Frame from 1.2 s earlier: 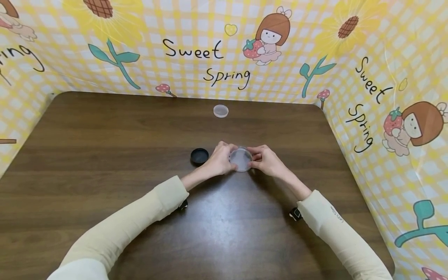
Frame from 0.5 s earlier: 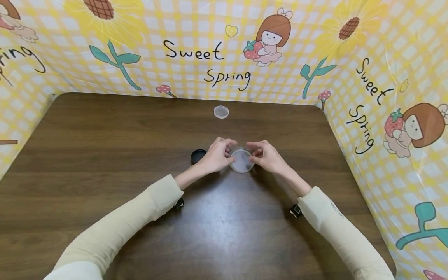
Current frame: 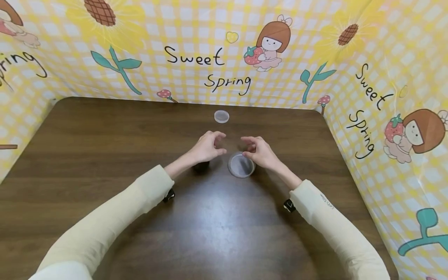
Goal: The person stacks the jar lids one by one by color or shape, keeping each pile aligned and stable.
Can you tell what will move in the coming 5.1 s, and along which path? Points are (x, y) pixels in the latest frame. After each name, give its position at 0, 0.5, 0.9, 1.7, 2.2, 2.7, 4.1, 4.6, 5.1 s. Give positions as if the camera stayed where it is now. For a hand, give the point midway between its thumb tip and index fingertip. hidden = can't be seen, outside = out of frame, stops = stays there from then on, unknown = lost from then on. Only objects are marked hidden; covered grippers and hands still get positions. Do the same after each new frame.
left hand: (218, 143) (209, 134) (208, 129) (210, 117) (212, 116) (213, 117) (214, 121) (214, 122) (214, 125)
right hand: (235, 145) (232, 136) (228, 130) (222, 118) (219, 117) (217, 117) (220, 120) (220, 122) (220, 124)

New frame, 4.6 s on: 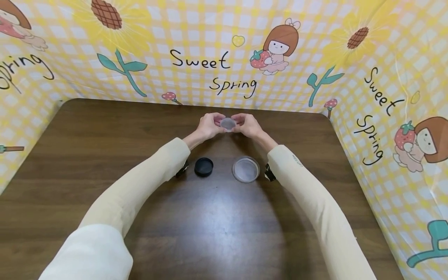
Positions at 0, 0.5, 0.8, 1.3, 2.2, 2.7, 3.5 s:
small translucent plastic lid: (228, 124) (228, 126) (229, 128) (234, 134) (246, 162) (246, 168) (246, 168)
left hand: (219, 125) (218, 127) (219, 129) (224, 136) (236, 162) (237, 167) (236, 168)
right hand: (224, 124) (224, 127) (226, 128) (230, 135) (242, 162) (243, 167) (241, 167)

